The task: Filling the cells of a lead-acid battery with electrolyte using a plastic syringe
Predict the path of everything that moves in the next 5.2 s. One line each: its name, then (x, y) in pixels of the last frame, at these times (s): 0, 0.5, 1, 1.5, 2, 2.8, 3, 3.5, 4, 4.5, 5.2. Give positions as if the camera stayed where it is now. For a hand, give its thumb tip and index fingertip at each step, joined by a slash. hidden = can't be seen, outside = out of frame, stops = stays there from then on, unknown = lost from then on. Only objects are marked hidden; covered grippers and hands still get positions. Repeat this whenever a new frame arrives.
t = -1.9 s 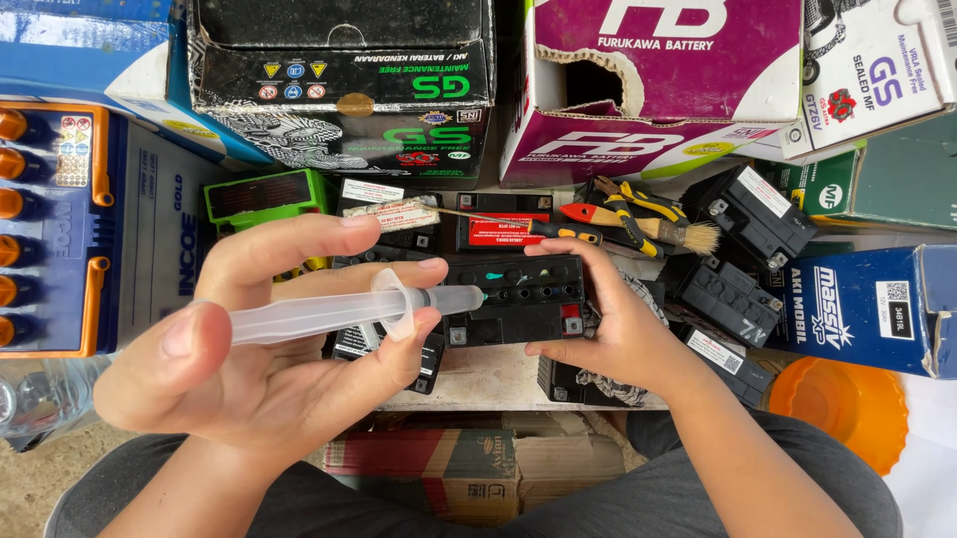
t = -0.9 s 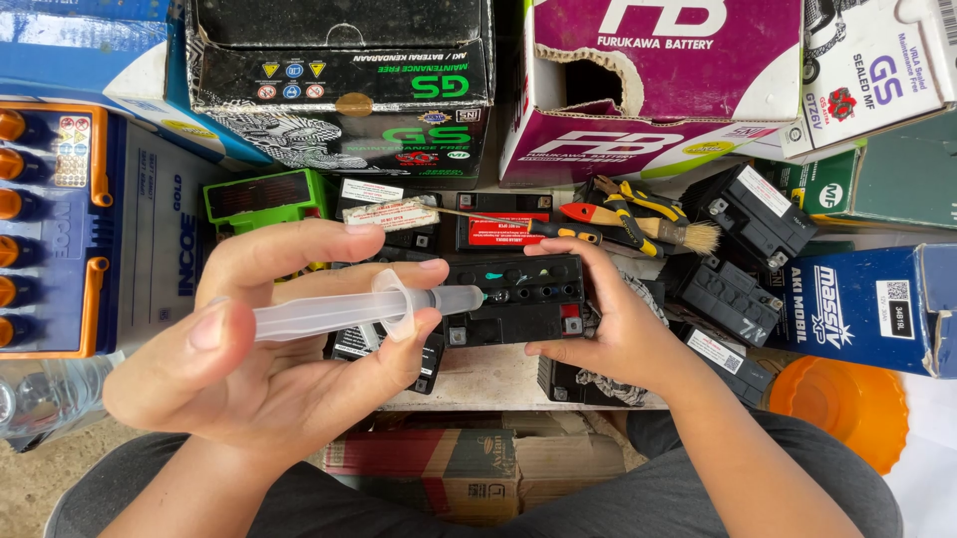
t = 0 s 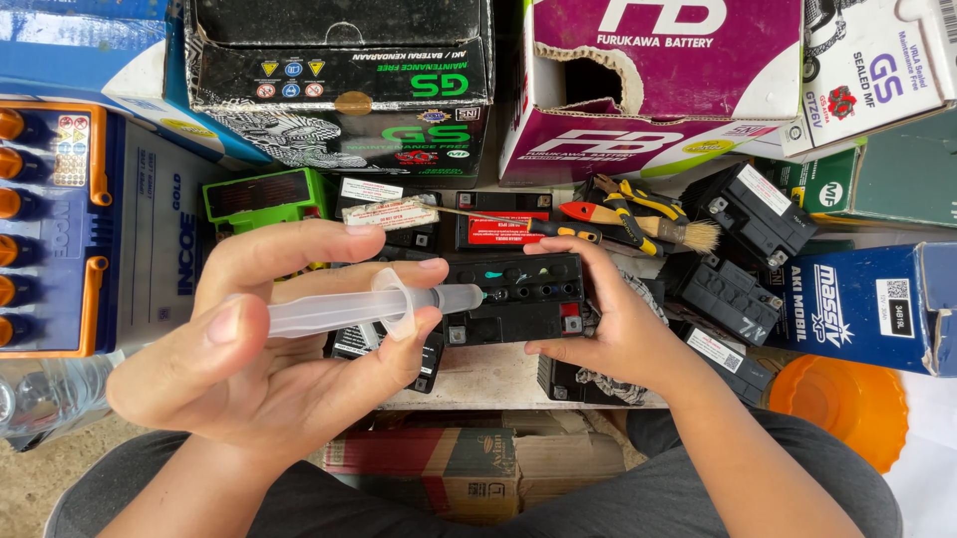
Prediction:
clear plastic syringe: (380, 305) (382, 305) (385, 305) (387, 304) (388, 304) (392, 303) (395, 303) (397, 304) (400, 304) stops
left hand: (415, 316)/(285, 272) (417, 311)/(260, 287) (419, 310)/(265, 286) (420, 314)/(274, 279) (418, 314)/(273, 286) (422, 316)/(286, 290) (422, 320)/(298, 289) (420, 323)/(314, 292) (423, 324)/(314, 289) (422, 321)/(310, 282) (432, 317)/(321, 291)

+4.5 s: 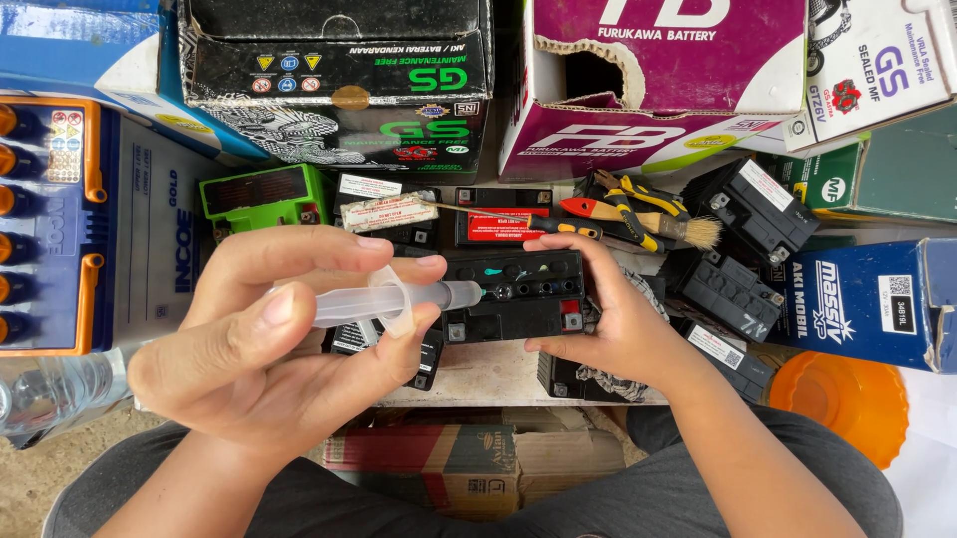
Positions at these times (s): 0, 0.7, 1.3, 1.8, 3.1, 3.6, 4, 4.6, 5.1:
clear plastic syringe: (398, 300) (404, 300) (408, 301) (409, 301) (360, 286) (397, 276) (413, 277) (428, 281) (435, 285)
left hand: (420, 319)/(305, 280) (431, 315)/(316, 289) (430, 314)/(326, 288) (426, 316)/(327, 291) (375, 304)/(218, 254) (412, 303)/(279, 240) (434, 307)/(305, 239) (437, 301)/(354, 246) (436, 310)/(373, 260)

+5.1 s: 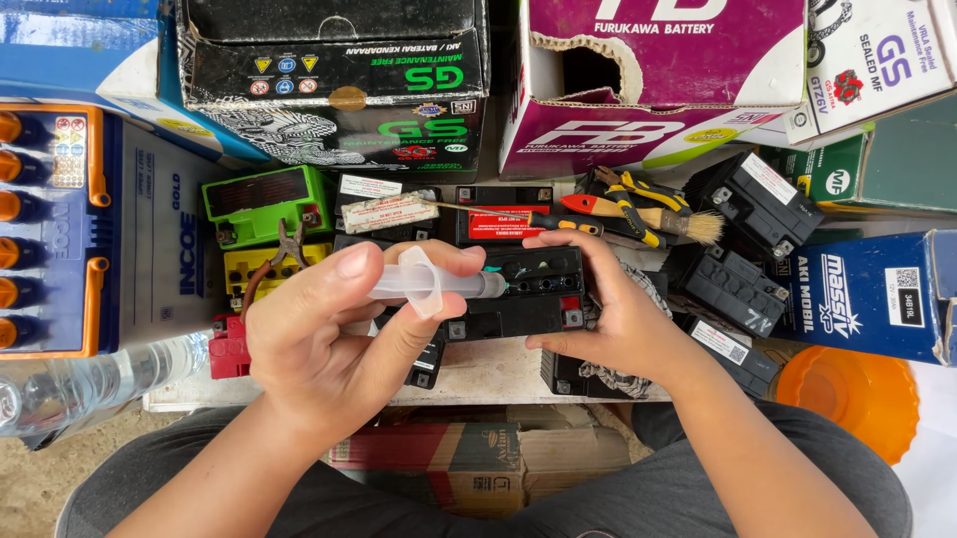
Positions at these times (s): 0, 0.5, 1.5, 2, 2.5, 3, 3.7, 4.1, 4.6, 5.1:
clear plastic syringe: (432, 282) (437, 283) (445, 283) (445, 282) (450, 282) (452, 282) (455, 282) (455, 282) (456, 283) (420, 270)
left hand: (434, 308)/(368, 258) (439, 312)/(376, 267) (435, 314)/(398, 267) (438, 313)/(406, 266) (440, 309)/(413, 260) (443, 305)/(418, 260) (444, 308)/(420, 262) (446, 305)/(419, 260) (446, 301)/(424, 260) (409, 291)/(360, 237)

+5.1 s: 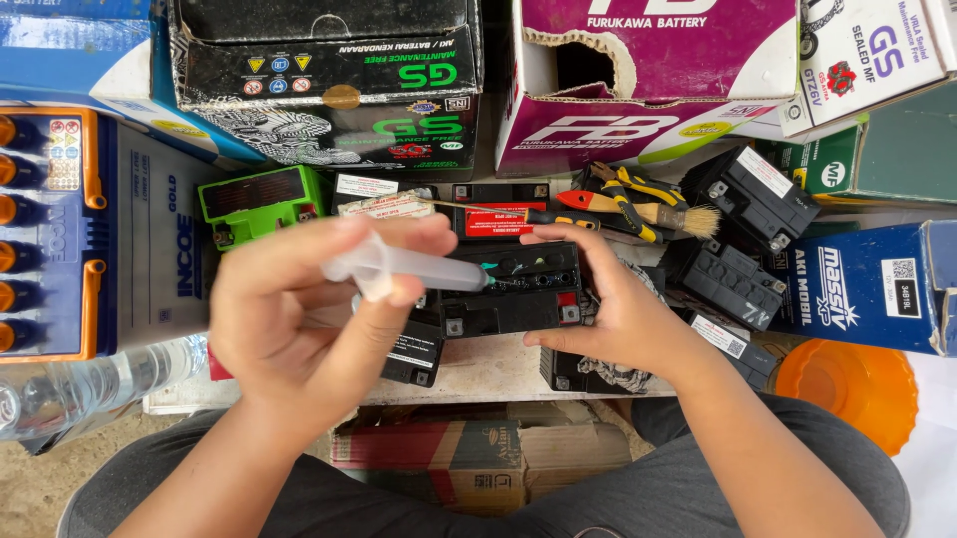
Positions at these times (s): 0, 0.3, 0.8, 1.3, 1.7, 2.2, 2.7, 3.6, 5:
clear plastic syringe: (413, 269) (396, 283) (578, 381) (726, 274) (753, 250) (778, 244) (766, 230) (713, 225) (712, 227)
left hand: (402, 290)/(352, 237) (396, 305)/(244, 194) (579, 413)/(535, 285) (491, 380)/(437, 172) (485, 348)/(480, 247) stops
right hand: (527, 340)/(532, 232) (571, 349)/(587, 199) (587, 415)/(540, 336) (841, 243)/(853, 178) (838, 212)/(830, 150) (880, 210)/(868, 147) (881, 208)/(819, 153) (783, 221)/(731, 192) (808, 214)/(708, 217)

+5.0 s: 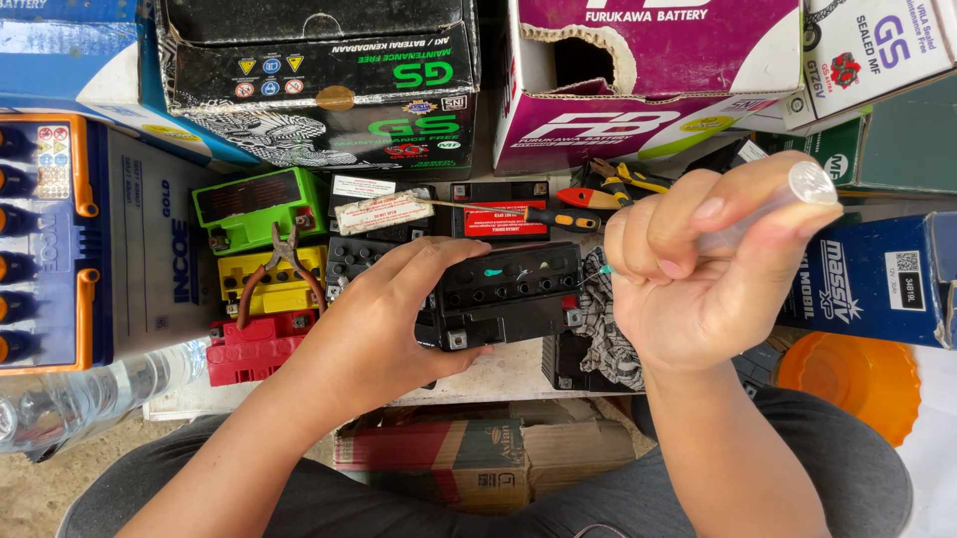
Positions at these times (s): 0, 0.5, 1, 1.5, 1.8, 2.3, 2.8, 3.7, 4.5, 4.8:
clear plastic syringe: (718, 232) (731, 231) (748, 239) (762, 261) (761, 258) (789, 267) (749, 275) (678, 280) (703, 281) (694, 289)
left hand: (484, 350)/(485, 250) (483, 351)/(486, 251) (484, 351)/(485, 251) (484, 351)/(485, 251) (483, 349)/(484, 252) (482, 351)/(482, 250) (475, 349)/(469, 247) (475, 352)/(464, 254) stops
right hand: (818, 218)/(713, 220) (846, 227)/(716, 225) (869, 241)/(718, 236) (894, 285)/(727, 263) (893, 284)/(731, 258) outside/(767, 275) (927, 337)/(730, 298) (849, 339)/(671, 299) (841, 336)/(709, 296) (828, 349)/(696, 308)

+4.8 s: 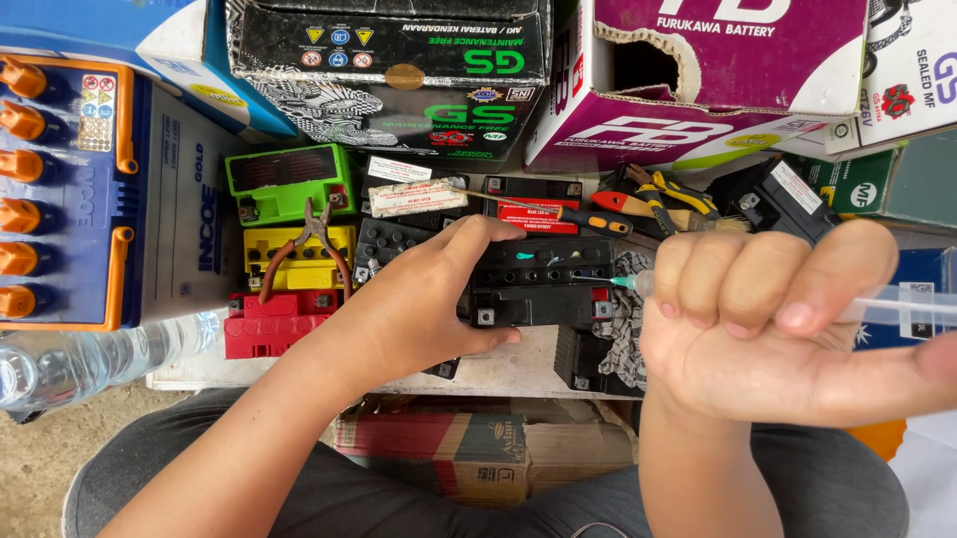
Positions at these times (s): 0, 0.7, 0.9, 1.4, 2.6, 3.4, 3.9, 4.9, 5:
clear plastic syringe: (800, 296) (738, 287) (732, 285) (719, 282) (718, 246) (800, 270) (772, 258) (727, 266) (723, 265)
right hand: outside/(790, 315) (916, 330)/(721, 306) (899, 320)/(716, 305) (876, 303)/(711, 304) (845, 256)/(701, 248) outside/(810, 279) (930, 279)/(764, 272) (843, 262)/(747, 290) (837, 262)/(747, 289)

